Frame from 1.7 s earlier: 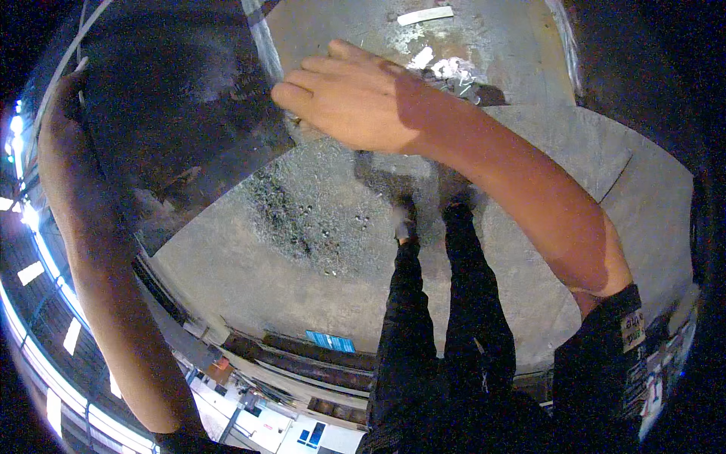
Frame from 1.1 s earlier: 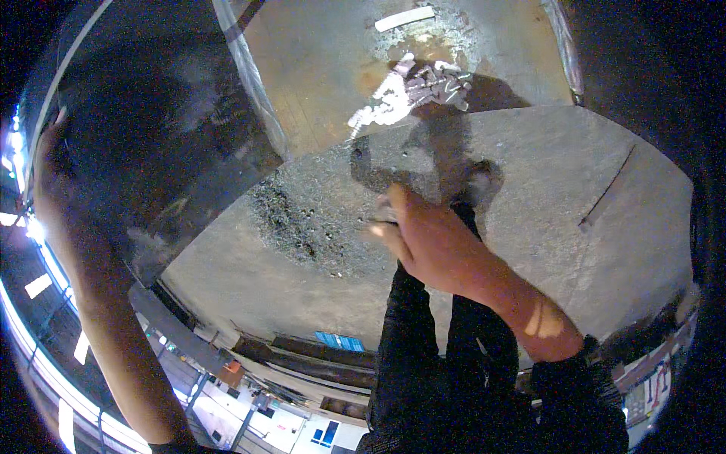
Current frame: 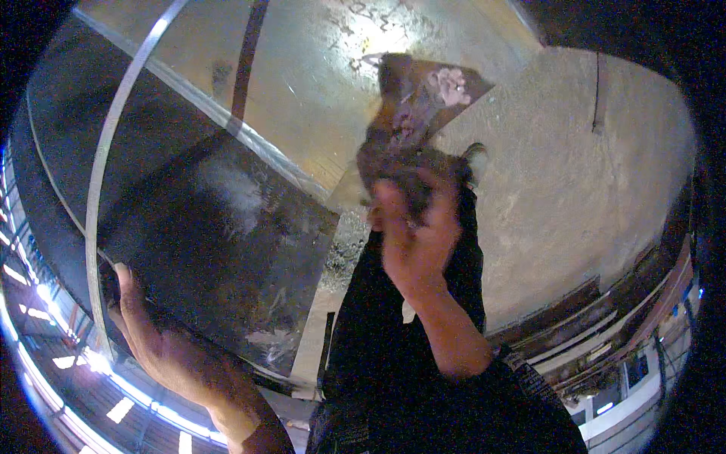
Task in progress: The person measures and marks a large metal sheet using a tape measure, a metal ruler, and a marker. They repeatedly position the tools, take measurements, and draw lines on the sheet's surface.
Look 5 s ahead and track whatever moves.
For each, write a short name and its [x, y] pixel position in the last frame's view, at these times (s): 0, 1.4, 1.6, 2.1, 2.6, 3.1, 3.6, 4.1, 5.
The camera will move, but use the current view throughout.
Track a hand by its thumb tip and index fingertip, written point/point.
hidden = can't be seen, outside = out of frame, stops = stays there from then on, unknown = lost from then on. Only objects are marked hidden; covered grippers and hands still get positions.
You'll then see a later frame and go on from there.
steel L-shaped square ruler: [138, 62] [138, 62] [138, 62] [138, 62] [138, 62] [138, 62] [219, 6] [298, 10] [293, 28]
flat white chalk marker: [377, 58] [377, 58] [377, 58] [377, 58] [377, 58] [377, 58] [377, 58] [370, 40] [507, 164]
small dark metal scraper plate: [399, 191] [352, 165] [322, 167] [312, 169] [331, 165] [430, 175] [565, 198] stops
left hand: [126, 277]/[123, 249] [181, 379]/[131, 311] [186, 373]/[146, 308] [183, 364]/[138, 301] [196, 350]/[150, 293] [202, 335]/[128, 266] [195, 295]/[161, 279] [318, 26]/[307, 49] outside
right hand: [384, 187]/[404, 172] [374, 177]/[385, 156] [344, 191]/[359, 172] [336, 199]/[352, 180] [336, 184]/[368, 164] [451, 197]/[470, 193] [483, 183]/[482, 166] [389, 56]/[382, 38] [503, 178]/[502, 160]

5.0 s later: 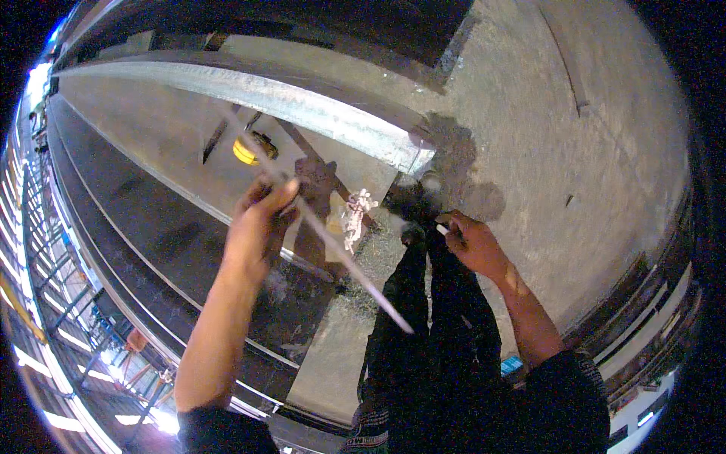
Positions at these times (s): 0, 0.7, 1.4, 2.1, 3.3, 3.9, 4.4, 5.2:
steel L-shaped square ruler: [284, 184] [72, 230] [286, 256] [293, 265] [284, 263] [286, 262] stops
flat white chalk marker: [442, 229] [408, 259] [346, 253] [343, 261] [333, 285] [339, 283] [339, 284] [390, 308]
left hand: [291, 185]/[285, 177] [87, 266]/[83, 259] [227, 219]/[235, 219] [241, 236]/[247, 230] stops
right hand: [449, 236]/[445, 224] [412, 256]/[412, 248] [336, 247]/[350, 247] [332, 256]/[348, 260] [317, 283]/[331, 283] [326, 281]/[336, 274] [327, 281]/[335, 276] [383, 307]/[390, 306]

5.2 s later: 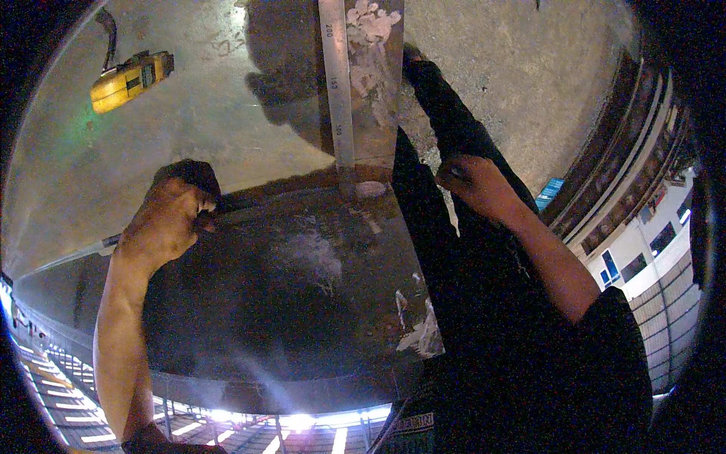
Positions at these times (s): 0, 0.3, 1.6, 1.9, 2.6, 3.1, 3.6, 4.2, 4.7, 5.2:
flat white chalk marker: [457, 174] [430, 172] [381, 185] [382, 191] [369, 199] [365, 201] [362, 201] [362, 199] [363, 195] [388, 111]
right hand: [444, 179]/[448, 173] [404, 182]/[409, 171] [361, 193]/[363, 176] [404, 209]/[386, 178] [396, 209]/[382, 186] [396, 212]/[380, 188] [395, 213]/[379, 186] [394, 213]/[380, 187] [394, 210]/[380, 182] [406, 142]/[415, 108]

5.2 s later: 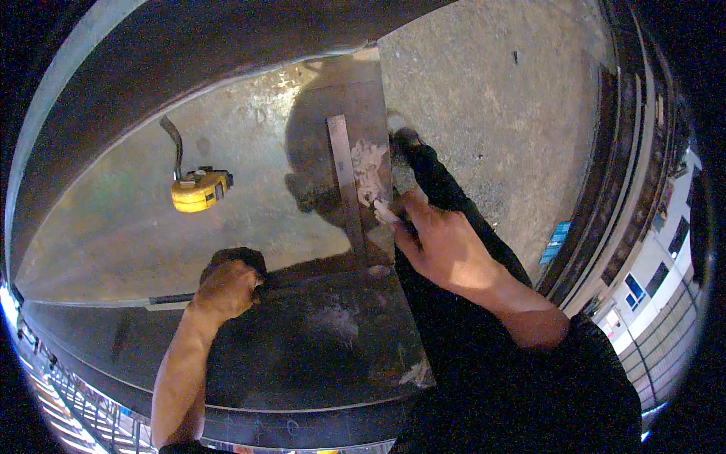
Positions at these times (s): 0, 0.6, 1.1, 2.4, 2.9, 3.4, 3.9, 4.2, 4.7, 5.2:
steel L-shaped square ruler: [318, 278] [318, 278] [319, 279] [321, 277] [320, 280] [321, 278] [302, 311] [237, 380] [249, 204] [250, 90]
flat white chalk marker: [385, 211] [379, 244] [373, 222] [350, 122] [358, 188] [389, 225] [414, 256] [464, 195] hidden hidden
left hand: [255, 295]/[251, 287] [252, 294]/[250, 288] [255, 294]/[255, 283] [256, 291]/[253, 282] [253, 296]/[250, 285] [254, 293]/[251, 282] [225, 321]/[224, 309] [152, 380]/[140, 358] [109, 246]/[96, 225] [188, 105]/[197, 111]
right hand: [400, 233]/[404, 207] [390, 265]/[395, 236] [389, 245]/[394, 215] [359, 153]/[368, 132] [368, 218]/[370, 200] [377, 288]/[376, 266] [429, 264]/[432, 232] [485, 207]/[478, 183] [406, 268]/[385, 239] [375, 136]/[374, 127]

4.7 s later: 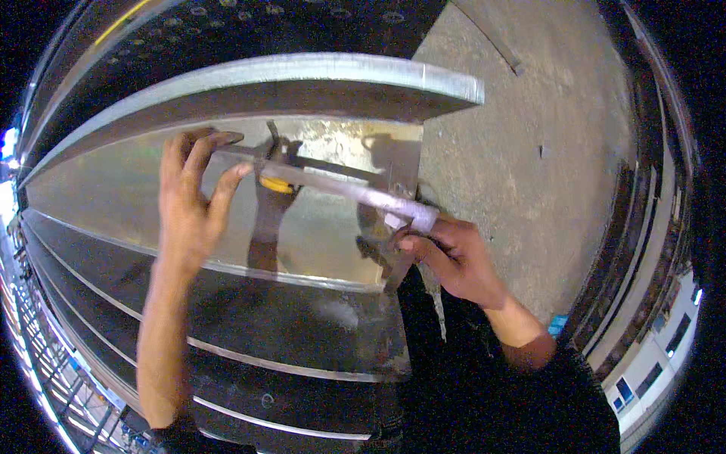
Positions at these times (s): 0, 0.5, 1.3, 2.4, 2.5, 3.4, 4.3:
steel L-shaped square ruler: [340, 185] [334, 133] [345, 119] [357, 119] stops
flat white chalk marker: hidden hidden [393, 229] [393, 264] [392, 264] [395, 263] [425, 271]
left hand: [236, 175]/[225, 161] [289, 125]/[290, 132] [294, 118]/[285, 120] [301, 116]/[293, 113] [301, 116]/[292, 114] [301, 116]/[280, 117] [300, 114]/[281, 115]
right hand: [409, 244]/[400, 231] [405, 185]/[405, 181] [384, 235]/[393, 225] [382, 266]/[388, 258] [382, 266]/[388, 258] [380, 264]/[388, 255] [431, 280]/[430, 269]

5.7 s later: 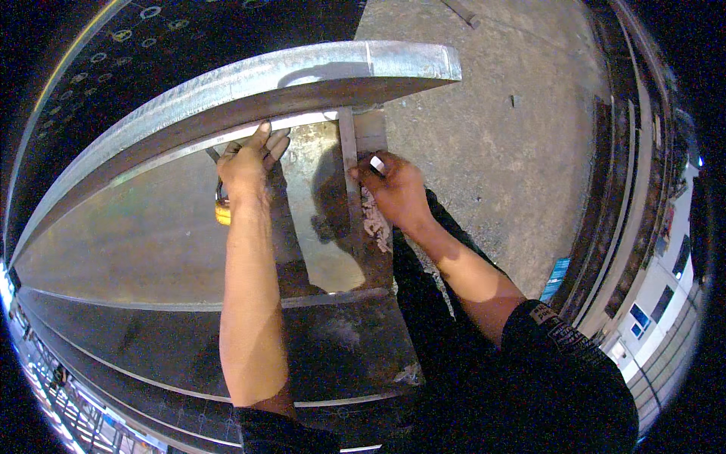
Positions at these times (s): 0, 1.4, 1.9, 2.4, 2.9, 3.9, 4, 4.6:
flat white chalk marker: [378, 165] [401, 263] [408, 251] [396, 181] [357, 120] [373, 130] [366, 128] [353, 117]
right hand: [358, 171]/[365, 165] [405, 270]/[406, 260] [421, 253]/[420, 241] [403, 213]/[407, 186] [359, 147]/[372, 127] [377, 150]/[388, 143] [372, 148]/[383, 143] [353, 144]/[366, 127]

